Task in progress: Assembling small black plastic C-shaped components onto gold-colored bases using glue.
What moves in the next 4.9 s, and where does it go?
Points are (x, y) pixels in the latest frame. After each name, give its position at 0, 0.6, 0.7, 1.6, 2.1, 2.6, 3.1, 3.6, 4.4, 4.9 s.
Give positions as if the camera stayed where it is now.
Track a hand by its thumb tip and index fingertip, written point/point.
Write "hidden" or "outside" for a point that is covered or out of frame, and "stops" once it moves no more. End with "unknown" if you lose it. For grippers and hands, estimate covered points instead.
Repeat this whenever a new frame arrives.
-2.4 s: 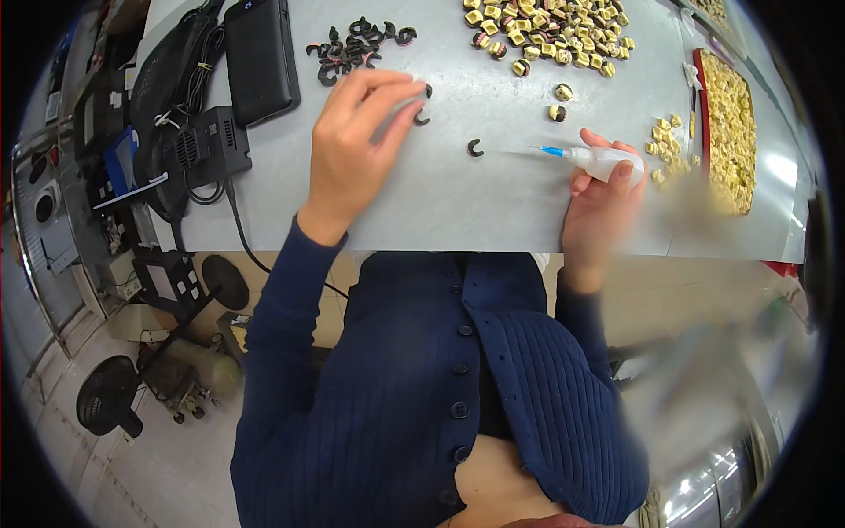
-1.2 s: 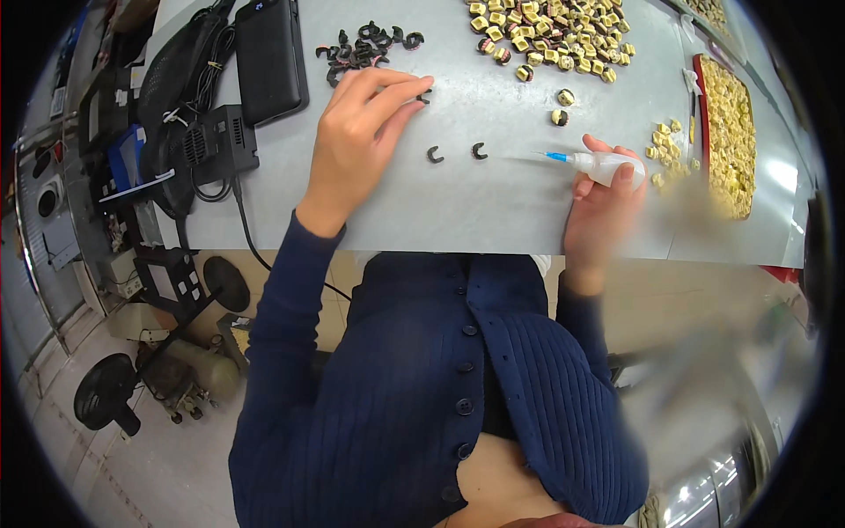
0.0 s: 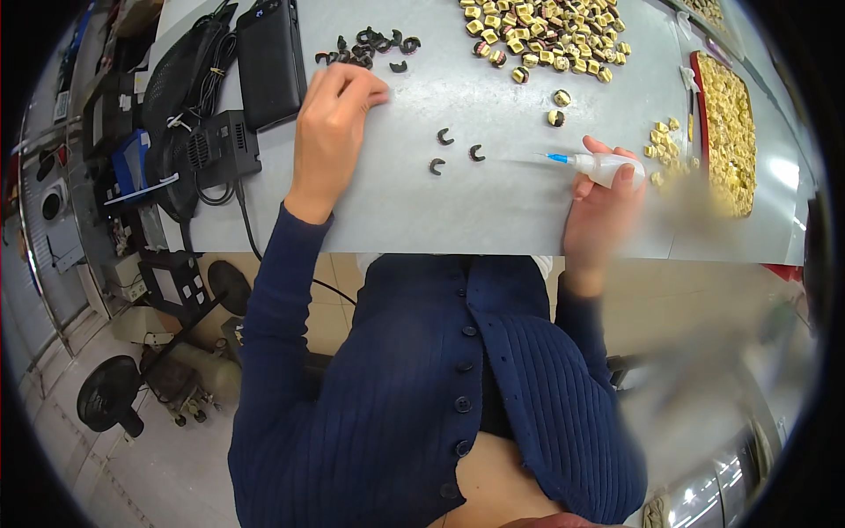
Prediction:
glue bottle with blue nozzle: hidden (604, 170) (603, 169) (601, 170) (599, 172) (540, 184) (530, 182) (537, 180) (546, 180) (575, 172)
black C-shaped piece: (436, 166) (436, 166) (436, 166) (436, 166) (436, 168) (451, 179) stops
left hand: (373, 99)/(379, 87) (386, 140)/(391, 132) (383, 123)/(383, 109) (398, 115)/(404, 88) (430, 175)/(435, 155) (445, 188)/(447, 171) (446, 191)/(450, 173) unknown

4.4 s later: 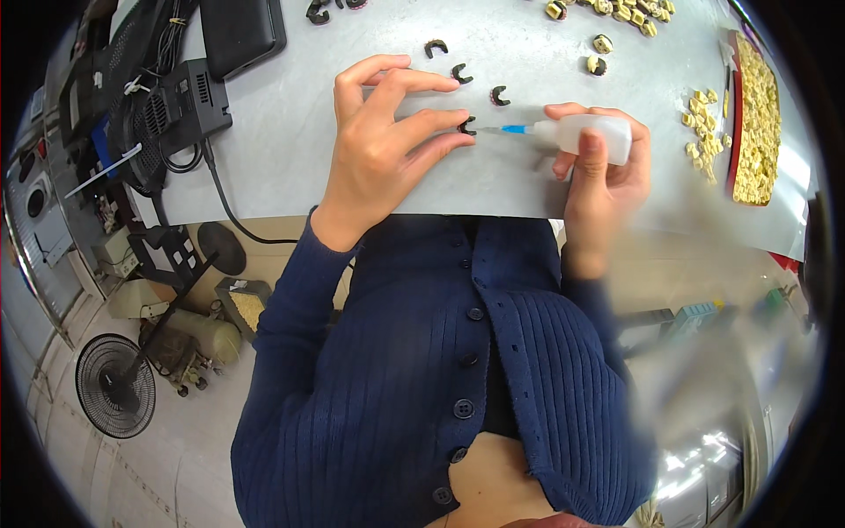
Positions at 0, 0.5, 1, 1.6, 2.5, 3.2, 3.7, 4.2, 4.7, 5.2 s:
glue bottle with blue nozzle: (582, 136) (615, 131) (610, 130) (603, 129) (619, 134) (580, 88) (581, 87) (585, 94) (599, 93) (587, 90)
black C-shaped piece: (461, 73) (461, 73) (461, 73) (461, 73) (461, 73) (472, 75) stops
left hand: (455, 141)/(463, 117) (496, 108)/(514, 60) (496, 106)/(510, 55) (496, 107)/(510, 56) (450, 82)/(450, 47) (463, 88)/(466, 67) (466, 88)/(466, 68) (467, 88)/(470, 67) (445, 68)/(453, 43) (415, 63)/(427, 48)
right hand: (584, 125)/(594, 112) (632, 122)/(626, 111) unknown

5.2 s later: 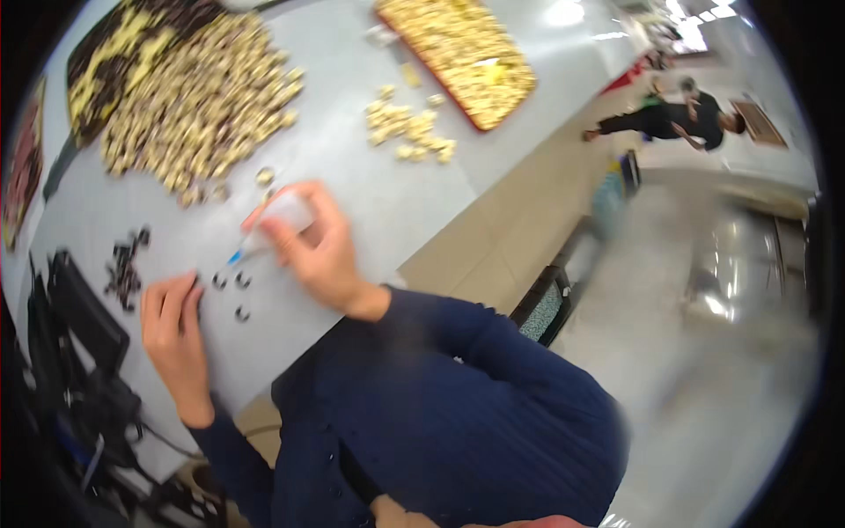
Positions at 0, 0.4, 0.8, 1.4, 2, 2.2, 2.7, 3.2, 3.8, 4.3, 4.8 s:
glue bottle with blue nozzle: (277, 220) (258, 212) (246, 227) (224, 245) (223, 246) (225, 246) (239, 236) (260, 227) (237, 237) (226, 259) (225, 258)
black C-shaped piece: (190, 274) (185, 273) (205, 264) (204, 265) (200, 264) stops
left hand: (191, 294)/(187, 282) (184, 289)/(179, 275) (207, 274)/(197, 260) (207, 276)/(197, 259) unknown
right hand: (266, 218)/(276, 201) (244, 210)/(253, 191) (262, 199)/(263, 188) (237, 226)/(245, 207) (238, 222)/(245, 208) (238, 222)/(245, 208) (253, 207)/(260, 194) (269, 203)/(275, 193) (244, 218)/(247, 206) (231, 246)/(238, 228) (230, 244)/(237, 228)

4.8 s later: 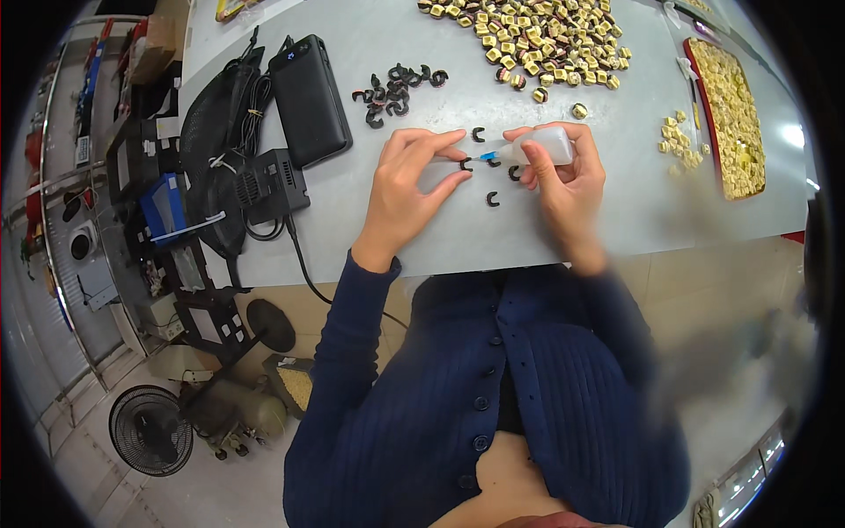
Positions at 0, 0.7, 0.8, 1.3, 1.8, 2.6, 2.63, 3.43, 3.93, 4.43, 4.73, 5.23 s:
glue bottle with blue nozzle: (539, 148) (533, 151) (540, 148) (607, 148) (617, 137) stops
black C-shaped piece: (464, 166) (463, 165) (464, 161) (459, 173) (466, 169) (444, 157) (445, 156) (444, 155) (521, 218) (528, 227) stops
gold-colored base: hidden hidden hidden hidden hidden hidden hidden (704, 196) (587, 211) (539, 222) stops
right hand: (529, 143)/(537, 134) (522, 146)/(533, 139) (528, 142)/(538, 136) (582, 150)/(604, 137) (602, 146)/(625, 131) (680, 178)/(694, 176) (681, 178)/(695, 176) (701, 192)/(710, 192) (580, 222)/(598, 210) (538, 234)/(554, 222) (536, 234)/(545, 221) (532, 244)/(542, 213)

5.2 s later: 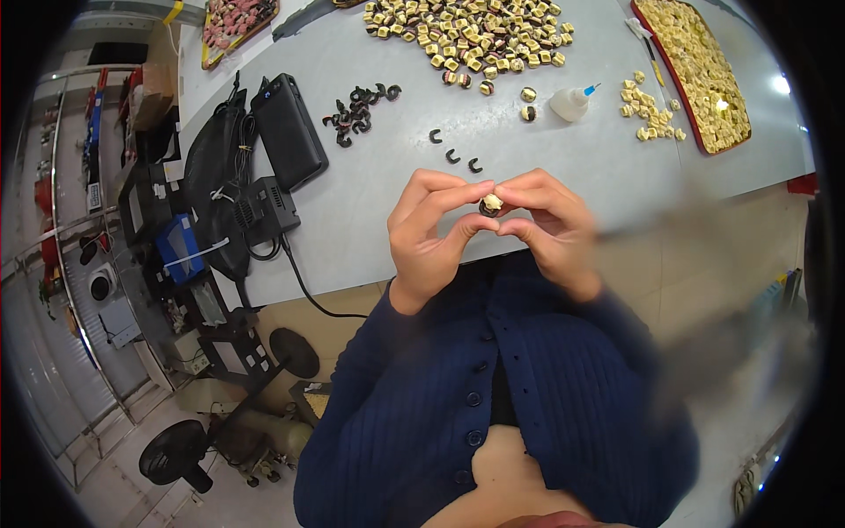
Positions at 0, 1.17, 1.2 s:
black C-shaped piece: (487, 209) (462, 207) (461, 207)
gold-colored base: (492, 203) (465, 201) (464, 201)
left hand: (496, 221)/(481, 184) (474, 207)/(478, 189) (467, 210)/(477, 189)

